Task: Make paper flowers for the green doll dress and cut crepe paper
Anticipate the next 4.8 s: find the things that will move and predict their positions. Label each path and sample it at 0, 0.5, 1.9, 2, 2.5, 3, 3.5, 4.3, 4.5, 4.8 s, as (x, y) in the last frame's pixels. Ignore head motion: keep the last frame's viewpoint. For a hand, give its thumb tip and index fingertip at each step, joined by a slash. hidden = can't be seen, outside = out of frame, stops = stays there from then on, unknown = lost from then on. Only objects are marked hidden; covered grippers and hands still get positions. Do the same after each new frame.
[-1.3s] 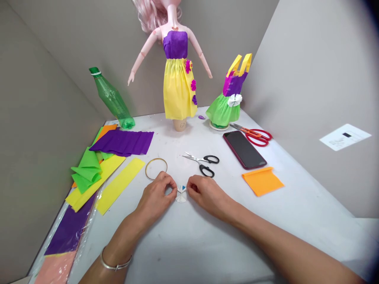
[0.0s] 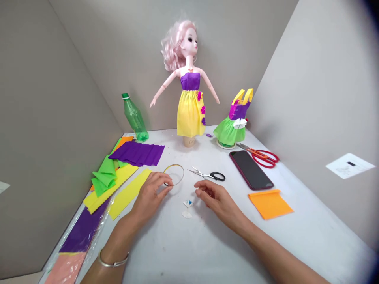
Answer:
thin roll of double-sided tape: (174, 175) (196, 195) (203, 194) (205, 193) (203, 200) (193, 190) (189, 190) (189, 191) (187, 190) (190, 189)
left hand: (171, 187)/(174, 188) (172, 184)/(177, 183) (199, 211)/(204, 213) (196, 206)/(202, 212) (193, 202)/(199, 212) (180, 191)/(182, 198) (181, 195)/(176, 200) (179, 193)/(175, 202) (177, 189)/(175, 199) (185, 194)/(186, 200)
right hand: (197, 190)/(196, 190) (200, 184)/(194, 184) (194, 198)/(189, 196) (198, 191)/(192, 191) (211, 191)/(198, 182) (205, 192)/(199, 197) (196, 194)/(197, 200) (199, 194)/(191, 196) stops

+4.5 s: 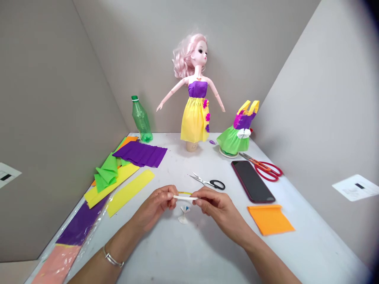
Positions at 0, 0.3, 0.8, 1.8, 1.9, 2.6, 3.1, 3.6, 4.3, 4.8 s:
left hand: (175, 193)/(172, 203) (182, 199)/(183, 205) (184, 200)/(185, 206) (179, 197)/(178, 205) (183, 198)/(183, 205) (181, 202)/(181, 210) (185, 201)/(189, 206) (189, 206)/(192, 207) (184, 207)/(190, 205) (185, 208)/(189, 207)
right hand: (195, 200)/(190, 202) (196, 201)/(189, 200) (198, 200)/(191, 200) (204, 195)/(199, 196) (203, 196)/(199, 196) (205, 195)/(199, 193) (198, 202)/(196, 200) (194, 205)/(194, 205) (195, 206)/(188, 206) (195, 205)/(191, 208)

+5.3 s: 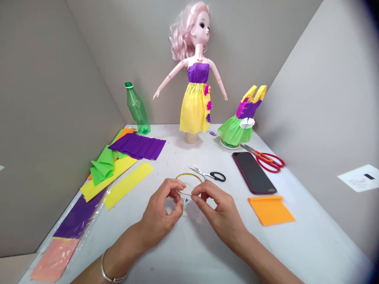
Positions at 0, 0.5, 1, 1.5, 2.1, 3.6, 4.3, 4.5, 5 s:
thin roll of double-sided tape: (189, 184) (190, 187) (176, 167) (170, 162) (184, 171) (173, 175) stops
small black-handled scissors: (209, 176) (209, 176) (208, 177) (209, 184) (196, 198) (212, 174) stops
left hand: (182, 199)/(185, 191) (180, 195)/(175, 201) (166, 175)/(169, 178) (163, 171)/(166, 175) (178, 183)/(181, 186) (185, 194)/(185, 195) (184, 202)/(188, 202) (181, 194)/(183, 194) (177, 202)/(183, 199)
right hand: (196, 196)/(194, 200) (202, 188)/(201, 188) (220, 188)/(213, 182) (205, 193)/(198, 179) (199, 200)/(183, 201) (193, 196)/(192, 202) (193, 198)/(194, 204) (197, 191)/(197, 195) (197, 205)/(187, 180)

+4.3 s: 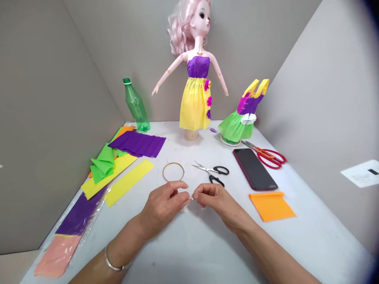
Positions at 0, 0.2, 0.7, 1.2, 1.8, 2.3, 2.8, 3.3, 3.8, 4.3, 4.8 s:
small white paper flower with blue center: (185, 206) (185, 206) (185, 206) (186, 205) (185, 207) (186, 208) (186, 202) (187, 204) (191, 200) (190, 196) (194, 193)
left hand: (184, 199)/(188, 199) (181, 191)/(184, 191) (177, 198)/(183, 196) (177, 199)/(181, 199) (175, 200)/(181, 200) (178, 200)/(183, 204) (176, 193)/(183, 195) (180, 197)/(185, 203) (180, 194)/(186, 197) (179, 192)/(185, 194) (186, 193)/(187, 191)
right hand: (193, 194)/(195, 201) (197, 187)/(198, 192) (197, 202)/(188, 177) (194, 202)/(186, 178) (195, 202)/(184, 179) (195, 202)/(185, 178) (197, 194)/(192, 173) (196, 202)/(186, 177) (196, 189)/(192, 172) (194, 190)/(194, 171) (199, 188)/(199, 166)

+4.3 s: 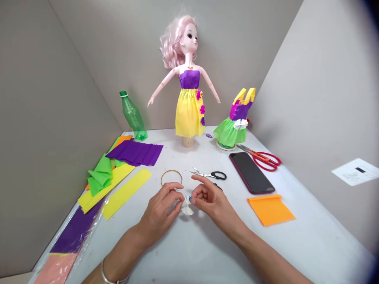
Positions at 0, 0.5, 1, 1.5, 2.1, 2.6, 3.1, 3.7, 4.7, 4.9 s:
left hand: (177, 200)/(183, 202) (183, 201)/(185, 199) (185, 199)/(185, 201) (187, 201)/(183, 203) (186, 199)/(183, 201) (184, 198)/(181, 200) (185, 199)/(181, 203) (186, 199)/(181, 204) (186, 205)/(183, 207) (185, 205)/(183, 209)
right hand: (192, 198)/(191, 178) (196, 196)/(195, 173) (192, 200)/(191, 177) (194, 197)/(194, 174) (194, 195)/(194, 174) (194, 202)/(192, 201) (192, 204)/(189, 208) stops

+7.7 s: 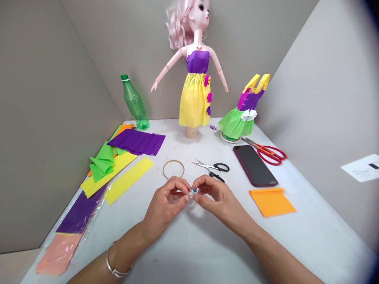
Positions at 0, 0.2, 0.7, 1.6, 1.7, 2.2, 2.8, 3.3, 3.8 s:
right hand: (195, 195)/(193, 191) (195, 197)/(194, 193) (196, 197)/(196, 197) stops

